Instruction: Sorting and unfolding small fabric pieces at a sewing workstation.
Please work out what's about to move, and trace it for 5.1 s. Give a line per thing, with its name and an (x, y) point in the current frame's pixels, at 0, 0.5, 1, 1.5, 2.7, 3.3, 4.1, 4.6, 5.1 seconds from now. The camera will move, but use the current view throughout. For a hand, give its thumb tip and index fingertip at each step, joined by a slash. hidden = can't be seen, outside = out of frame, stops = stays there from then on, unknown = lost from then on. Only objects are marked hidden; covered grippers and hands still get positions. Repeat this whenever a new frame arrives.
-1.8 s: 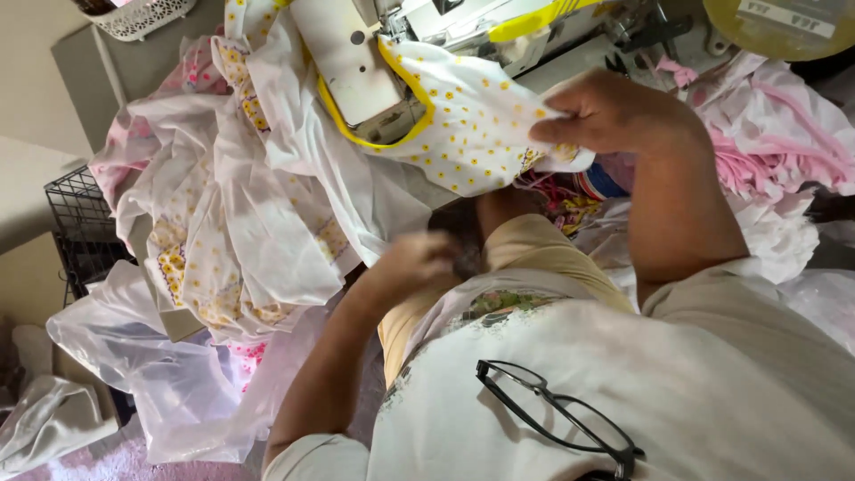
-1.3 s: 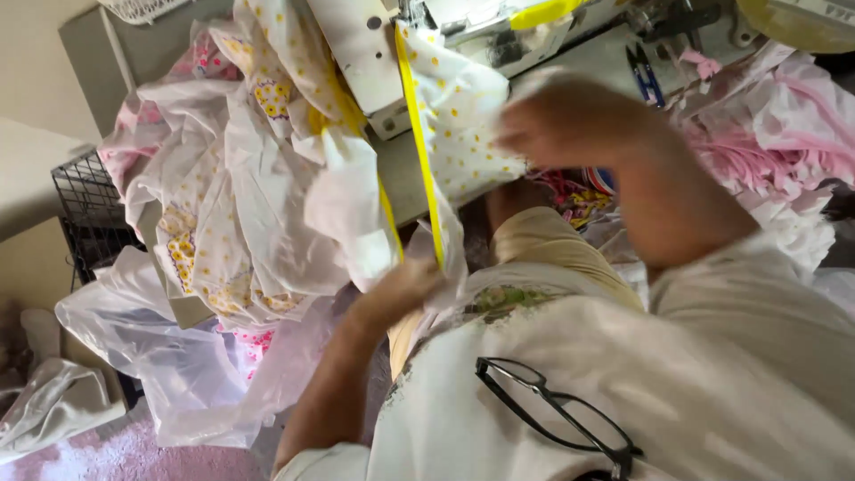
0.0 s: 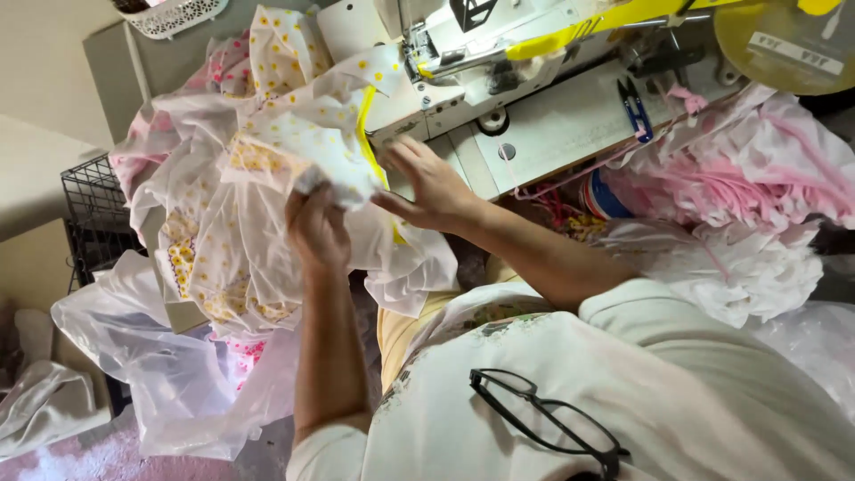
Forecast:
white garment piece with yellow flowers: (327, 140) (364, 130) (362, 131) (377, 121) (409, 130) (391, 133) (334, 91) (274, 55) (274, 55)
white garment piece with yellow flowers: (240, 254) (240, 254) (240, 254) (240, 254) (240, 254) (240, 254) (228, 225) (196, 241) (380, 262)
left hand: (337, 191)/(332, 186) (405, 119)/(420, 89) (429, 125)/(423, 91) (427, 144)/(425, 125) (435, 210)/(433, 202) (380, 163)/(387, 150) (241, 182)/(228, 155) (151, 250)/(117, 249) (251, 200)/(242, 198)
right hand: (368, 192)/(372, 168) (417, 149)/(414, 110) (463, 178)/(454, 169) (480, 153)/(480, 159) (455, 156)/(467, 153) (458, 133)/(447, 113) (310, 149)/(289, 111) (234, 176)/(222, 103) (474, 234)/(443, 222)

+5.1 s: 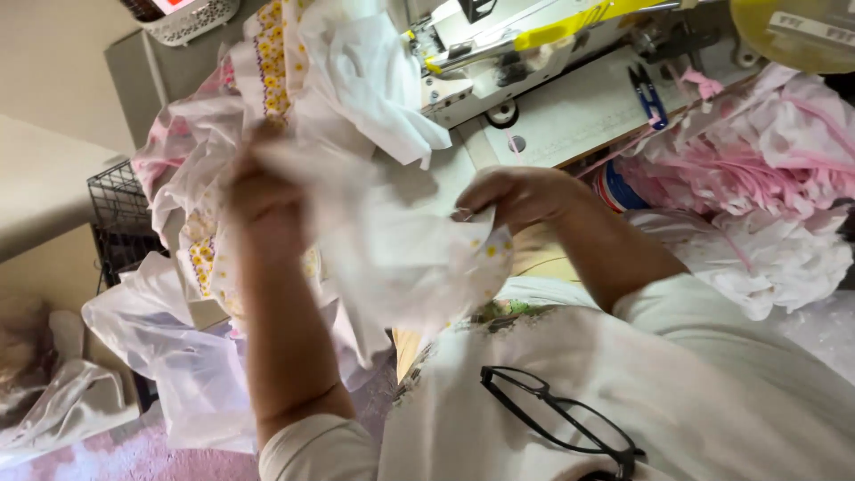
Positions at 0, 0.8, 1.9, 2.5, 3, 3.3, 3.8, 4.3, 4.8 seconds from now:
white garment piece with yellow flowers: (387, 247) (427, 147) (414, 100) (420, 65) (432, 86) (426, 84) (424, 86) (442, 115) (430, 113)
left hand: (262, 192)/(253, 190) (379, 66)/(378, 44) (410, 144)/(412, 123) (344, 72)/(318, 38) (485, 247)/(486, 233) (458, 193)/(462, 186) (428, 182)/(439, 157) (417, 214)/(424, 208) (416, 203)/(422, 186)
right hand: (482, 222)/(451, 211) (469, 191)/(463, 185) (475, 156)/(474, 164) (447, 117)/(446, 123) (480, 126)/(441, 111) (501, 156)/(487, 160) (478, 133)/(460, 133) (604, 118)/(608, 116) (459, 143)/(461, 156)

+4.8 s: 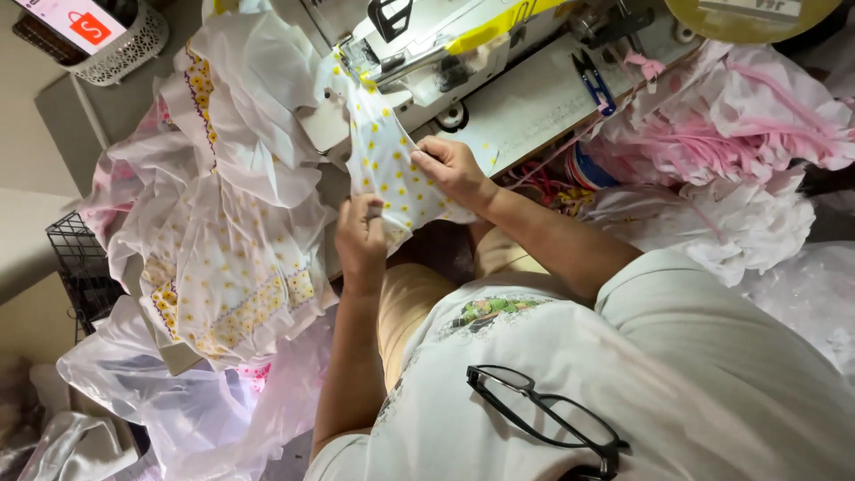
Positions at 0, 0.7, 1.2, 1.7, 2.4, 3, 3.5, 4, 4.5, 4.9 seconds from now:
white garment piece with yellow flowers: (367, 134) (321, 102) (298, 71) (280, 66) (390, 183) (287, 176) (314, 158) (336, 142) (337, 139) (329, 124)
left hand: (376, 219)/(379, 202) (299, 85)/(301, 53) (314, 77)/(307, 51) (278, 126)/(275, 99) (405, 257)/(404, 256) (324, 219)/(327, 221) (364, 130)/(360, 97) (394, 180)/(394, 178) (402, 183)/(389, 149) (348, 117)/(332, 86)
right hand: (411, 154)/(415, 167) (400, 144)/(403, 153) (383, 120)/(373, 103) (400, 145)/(384, 119) (447, 167)/(473, 169) (364, 226)/(368, 212) (432, 178)/(430, 183) (437, 153)/(446, 159) (438, 162)/(445, 169) (421, 158)/(429, 166)

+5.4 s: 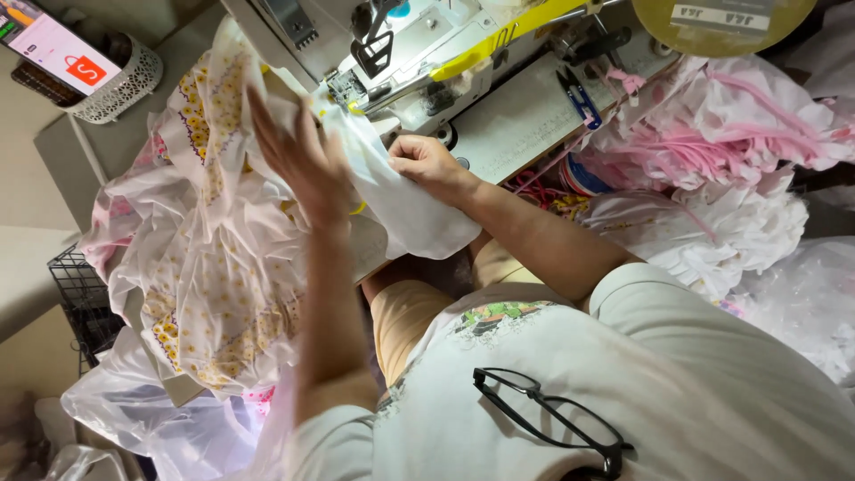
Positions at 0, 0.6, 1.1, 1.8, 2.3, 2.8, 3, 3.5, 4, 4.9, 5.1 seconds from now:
white garment piece with yellow flowers: (354, 160) (346, 189) (349, 184) (305, 142) (214, 161) (231, 149) (233, 159) stops
white garment piece with yellow flowers: (227, 301) (227, 301) (227, 301) (227, 301) (238, 287) (222, 297) (199, 322) (279, 266) (284, 238) (326, 178) (317, 178)
left hand: (334, 125)/(310, 105) (358, 238)/(344, 240) (363, 239)/(352, 238) (272, 113)/(255, 92) (238, 300)/(232, 294) (161, 326)/(149, 324) (114, 385)/(99, 374) (320, 314)/(312, 287) (209, 284)/(191, 265) (298, 165)/(303, 131) (271, 171)/(264, 158)
right hand: (391, 161)/(395, 165) (403, 150)/(394, 144) (411, 182)/(391, 157) (361, 180)/(343, 166) (230, 181)/(209, 148) (235, 205)/(203, 170) (227, 267)/(175, 232) (266, 245)/(241, 229) (346, 227)/(325, 216) (394, 201)/(398, 197) (394, 184)/(400, 190)

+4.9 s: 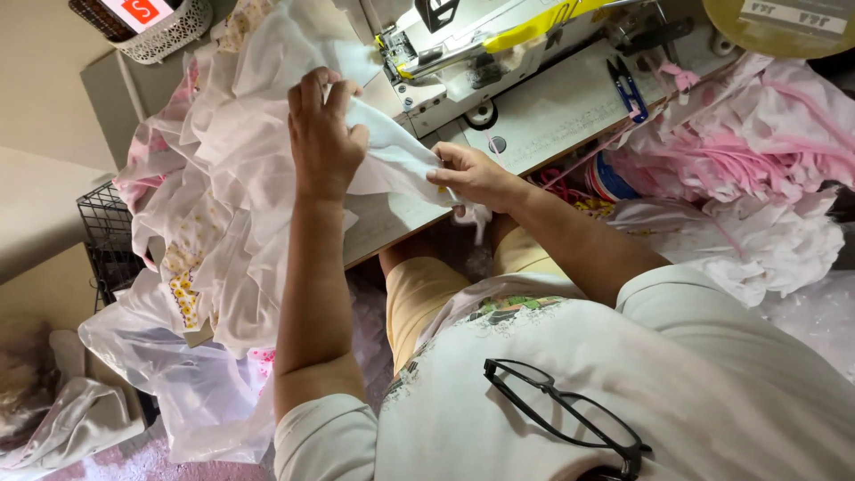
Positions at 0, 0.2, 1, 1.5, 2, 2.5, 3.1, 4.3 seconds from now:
white garment piece with yellow flowers: (361, 147) (352, 146) (319, 135) (330, 135) (351, 124) (347, 95) (395, 119) (349, 106)
left hand: (340, 127)/(350, 93) (314, 130)/(310, 114) (369, 115)/(371, 108) (411, 127)/(398, 90) (388, 160)/(386, 139) (309, 96)/(293, 66) (411, 203)/(415, 199) (346, 88)/(342, 57)
right hand: (428, 175)/(431, 173) (429, 160)/(434, 166) (437, 170)/(445, 173) (455, 174)/(457, 179) (452, 156)/(450, 164) (432, 149)/(441, 161) (513, 178)/(503, 182) (433, 143)/(437, 153)

